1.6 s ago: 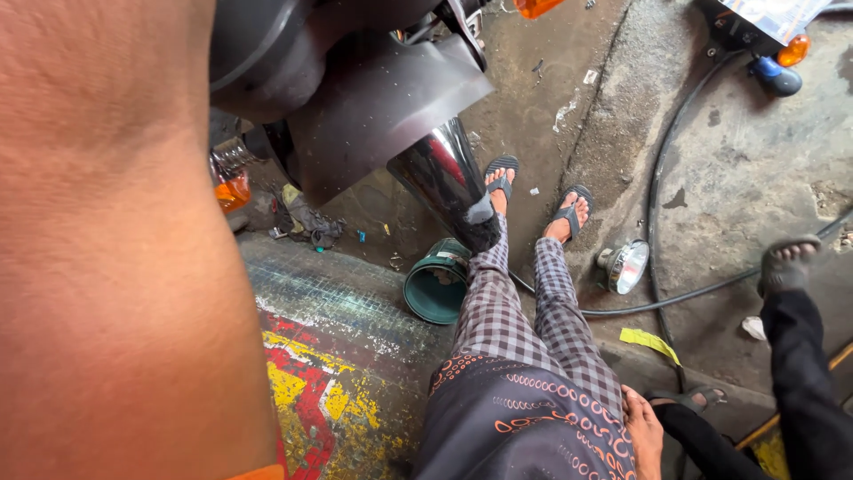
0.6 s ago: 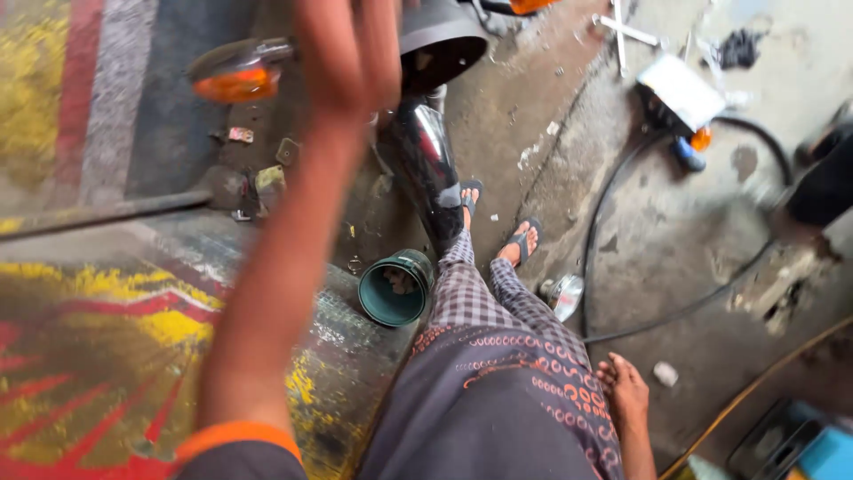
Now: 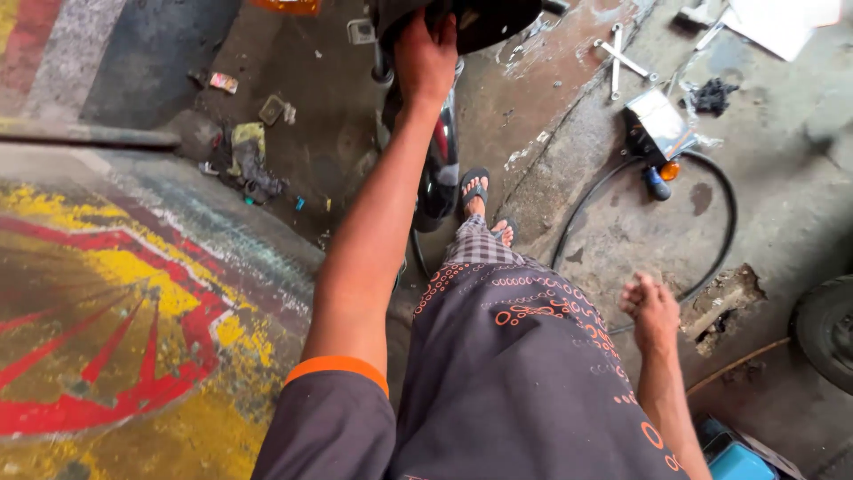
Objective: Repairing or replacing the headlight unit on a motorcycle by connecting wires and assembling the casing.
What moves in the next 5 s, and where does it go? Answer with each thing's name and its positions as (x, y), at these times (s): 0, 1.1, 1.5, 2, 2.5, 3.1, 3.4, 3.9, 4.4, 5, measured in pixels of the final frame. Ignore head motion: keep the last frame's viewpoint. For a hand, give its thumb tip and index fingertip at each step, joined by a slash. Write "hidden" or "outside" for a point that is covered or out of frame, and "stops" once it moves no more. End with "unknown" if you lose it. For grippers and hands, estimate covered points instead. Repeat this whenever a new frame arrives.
left hand: (455, 19)/(440, 16) (459, 102)/(462, 96) (452, 118)/(457, 93) (432, 105)/(431, 91) (381, 85)/(394, 82) (440, 71)/(433, 63) (432, 75)/(433, 70) (431, 76)/(443, 73) (425, 70)/(446, 72) (435, 68)/(448, 72)
right hand: (645, 279)/(636, 275) (613, 216)/(605, 216) (493, 120)/(499, 118) (462, 83)/(459, 82) (484, 82)/(482, 84) (482, 80)/(485, 80) (486, 77)/(490, 76) (487, 77)/(488, 75) (474, 87)/(483, 72) (445, 95)/(447, 103)

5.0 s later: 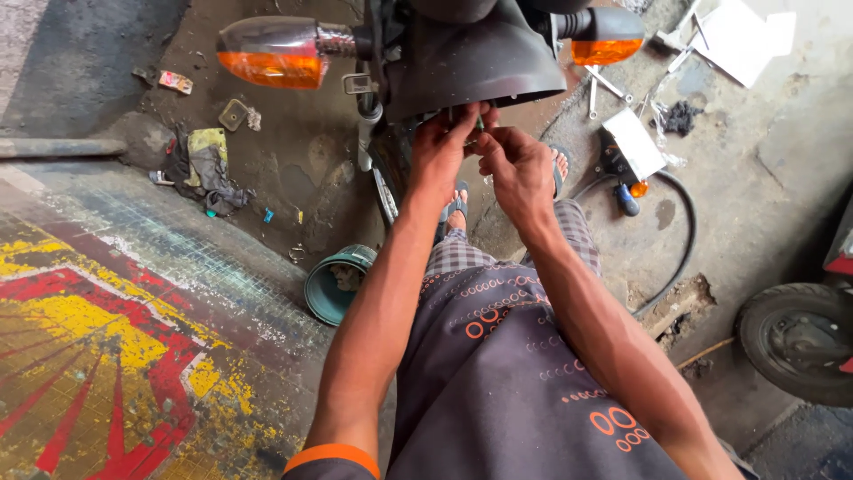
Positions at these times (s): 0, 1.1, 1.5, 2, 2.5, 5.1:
green and black wires with connectors: (481, 123) (490, 124) (485, 112) (500, 115) (511, 120) (485, 110)
left hand: (475, 106)/(483, 108) (452, 124)/(457, 115) (474, 145)/(479, 139) (473, 124)/(471, 123) (487, 106)/(483, 108) (466, 82)/(456, 74)
right hand: (484, 136)/(481, 141) (518, 136)/(507, 139) (498, 119)/(481, 120) (511, 104)/(496, 111) (522, 109)/(505, 121) (510, 68)/(515, 79)

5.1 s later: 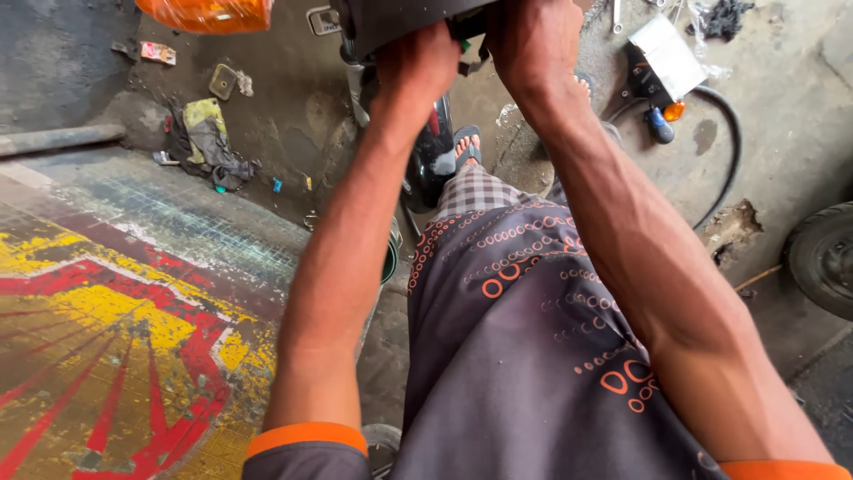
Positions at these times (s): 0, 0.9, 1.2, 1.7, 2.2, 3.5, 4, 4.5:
green and black wires with connectors: (475, 59) (483, 42) (486, 37) (483, 62) (485, 60) hidden (409, 75) hidden
left hand: (451, 32)/(439, 24) (445, 26)/(439, 37) (442, 31)/(437, 26) (461, 24)/(463, 17) (462, 13)/(454, 9) (263, 81)/(258, 51) (190, 26)/outside (189, 24)/(188, 5)

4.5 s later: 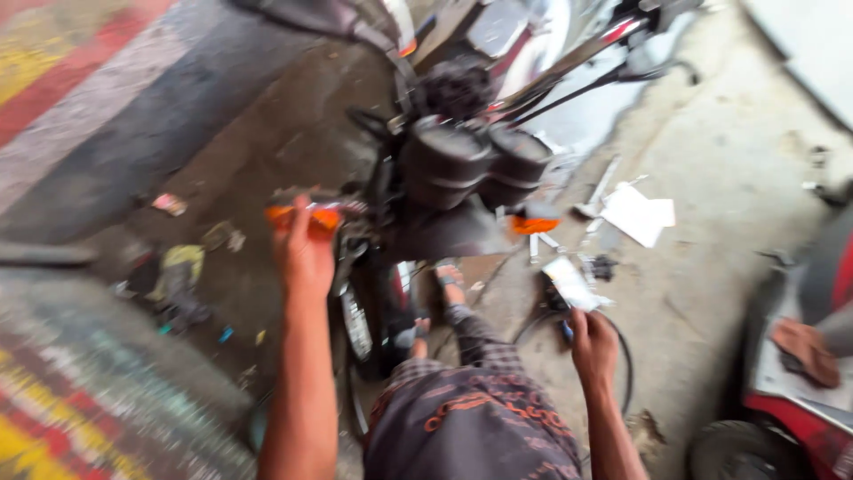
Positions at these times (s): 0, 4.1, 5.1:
left hand: (301, 203)/(300, 191) (298, 281)/(311, 237) unknown
right hand: (578, 311)/(579, 314) outside (714, 65)/(703, 65)

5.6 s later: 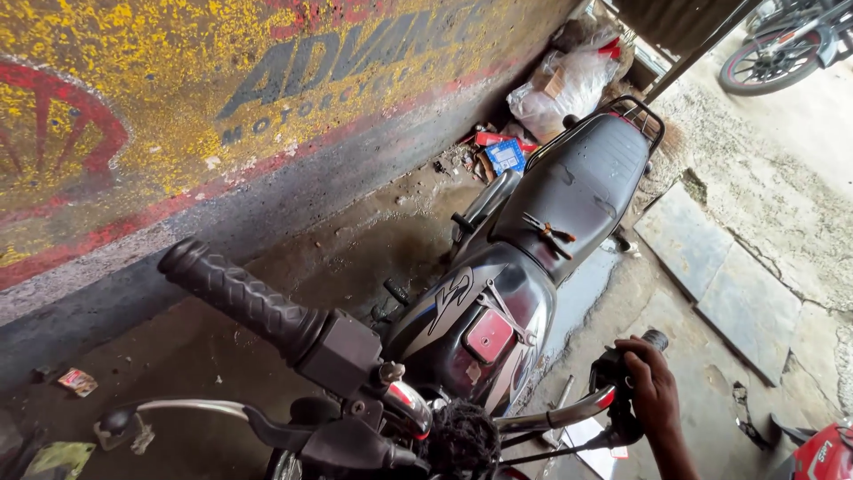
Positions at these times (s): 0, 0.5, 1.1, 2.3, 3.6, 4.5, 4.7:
right hand: (635, 357)/(623, 345) (625, 356)/(618, 342) outside outside outside outside outside

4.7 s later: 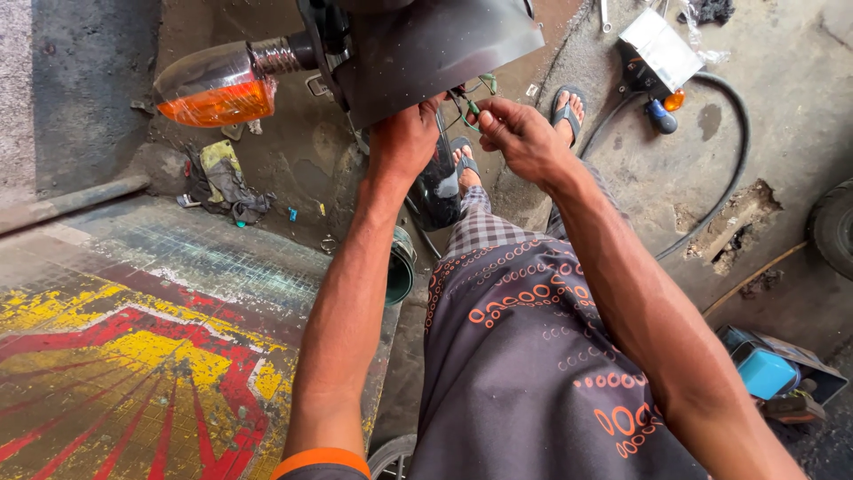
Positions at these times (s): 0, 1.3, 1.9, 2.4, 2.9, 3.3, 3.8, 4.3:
green and black wires with connectors: (471, 101) (469, 96) (446, 106) (462, 97) (457, 97) (464, 99) (466, 111) (467, 112)
left hand: (442, 88)/(439, 78) (476, 93)/(468, 82) (449, 69)/(456, 77) (434, 85)/(452, 90) (443, 80)/(460, 88) (448, 70)/(465, 88) (455, 70)/(473, 96) (438, 85)/(456, 117)
right hand: (479, 115)/(470, 124) (474, 126)/(471, 123) (473, 143)/(471, 155) (466, 131)/(474, 119) (445, 141)/(452, 155) (460, 140)/(471, 157) (473, 145)/(488, 163) (473, 145)/(474, 148)

